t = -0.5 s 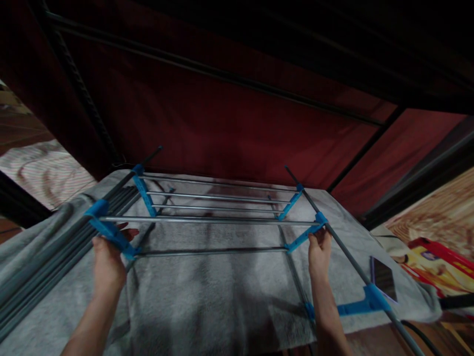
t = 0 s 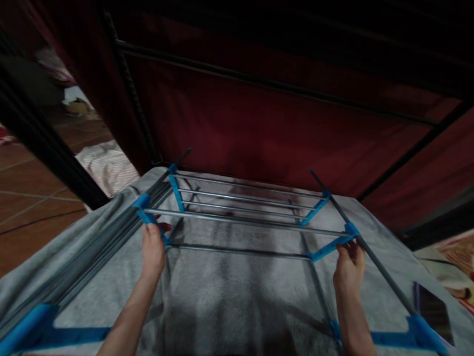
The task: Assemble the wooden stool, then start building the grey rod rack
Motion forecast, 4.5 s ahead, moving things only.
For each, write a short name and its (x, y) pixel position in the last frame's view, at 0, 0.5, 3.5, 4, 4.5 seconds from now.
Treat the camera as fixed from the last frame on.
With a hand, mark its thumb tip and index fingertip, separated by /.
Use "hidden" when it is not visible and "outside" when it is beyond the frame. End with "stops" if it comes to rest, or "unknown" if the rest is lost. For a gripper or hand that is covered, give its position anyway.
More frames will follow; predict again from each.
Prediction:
grey rod rack with blue connectors: (241, 222) (250, 222) (245, 223) (246, 222) (243, 219)
left hand: (152, 224)/(159, 218) (161, 244)/(162, 238) (147, 207)/(147, 198) (148, 207)/(153, 203) (168, 228)/(163, 225)
right hand: (341, 245)/(347, 234) (315, 263)/(315, 258) unknown

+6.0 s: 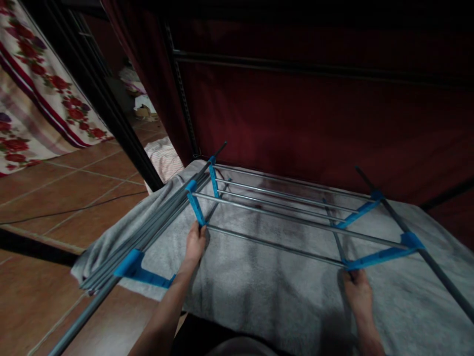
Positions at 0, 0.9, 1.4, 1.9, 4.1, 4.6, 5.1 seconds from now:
left hand: (205, 228)/(205, 228) (203, 231)/(205, 226) (204, 237)/(198, 224) (232, 232)/(232, 217) unknown

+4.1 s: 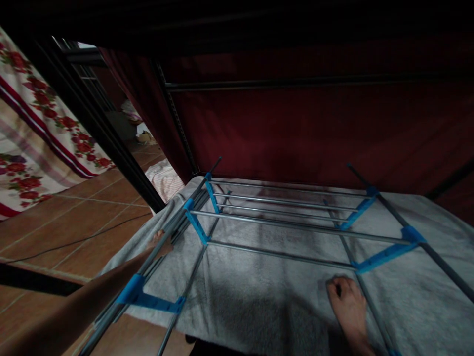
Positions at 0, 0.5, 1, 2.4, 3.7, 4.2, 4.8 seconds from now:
grey metal rod: hidden hidden (195, 172) (283, 281) (249, 277) (249, 277) (246, 274)

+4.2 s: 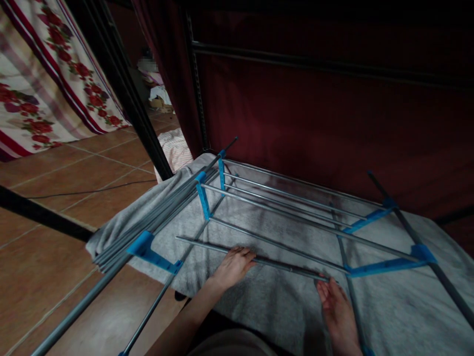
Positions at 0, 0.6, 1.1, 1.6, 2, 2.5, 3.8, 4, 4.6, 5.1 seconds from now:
grey metal rod: (244, 257) (242, 254) (244, 253) (249, 252) (253, 249) (259, 247) (262, 242) (262, 239) (270, 236) (272, 238)
left hand: (255, 264)/(257, 259) (251, 259)/(256, 257) (255, 260)/(259, 256) (260, 258)/(263, 254) (265, 255)/(268, 251) (275, 254)/(278, 250) (280, 249)/(283, 246) (281, 246)/(283, 243) (283, 243)/(285, 241) (219, 232)/(223, 227)

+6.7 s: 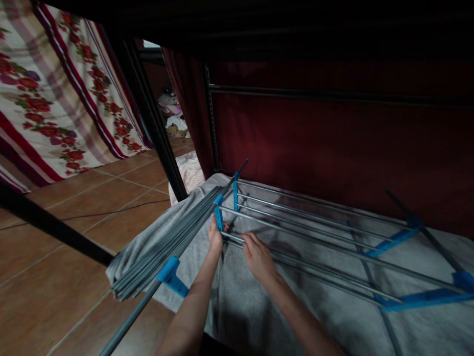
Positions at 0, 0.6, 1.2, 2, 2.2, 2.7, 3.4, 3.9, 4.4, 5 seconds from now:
right hand: (246, 244)/(239, 238) (225, 237)/(220, 232) (220, 233)/(223, 232) (219, 230)/(223, 230) (219, 230)/(223, 230) (219, 230)/(223, 230) (223, 232)/(223, 229) (224, 235)/(223, 231) (225, 235)/(224, 235) (225, 236)/(224, 238)

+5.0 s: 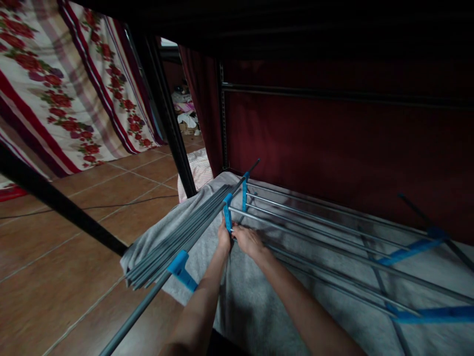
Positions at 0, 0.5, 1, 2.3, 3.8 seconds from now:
grey rod rack with blue connectors: (315, 240) (315, 241) (319, 242) (319, 241) (333, 245)
left hand: (225, 218)/(234, 224) (227, 217)/(231, 222) (220, 214)/(227, 218) (224, 198)/(234, 210) (221, 211)/(227, 210)
right hand: (234, 234)/(232, 235) (233, 232)/(233, 232) (240, 246)/(232, 236) (262, 222)/(256, 214) (271, 216)/(266, 204)

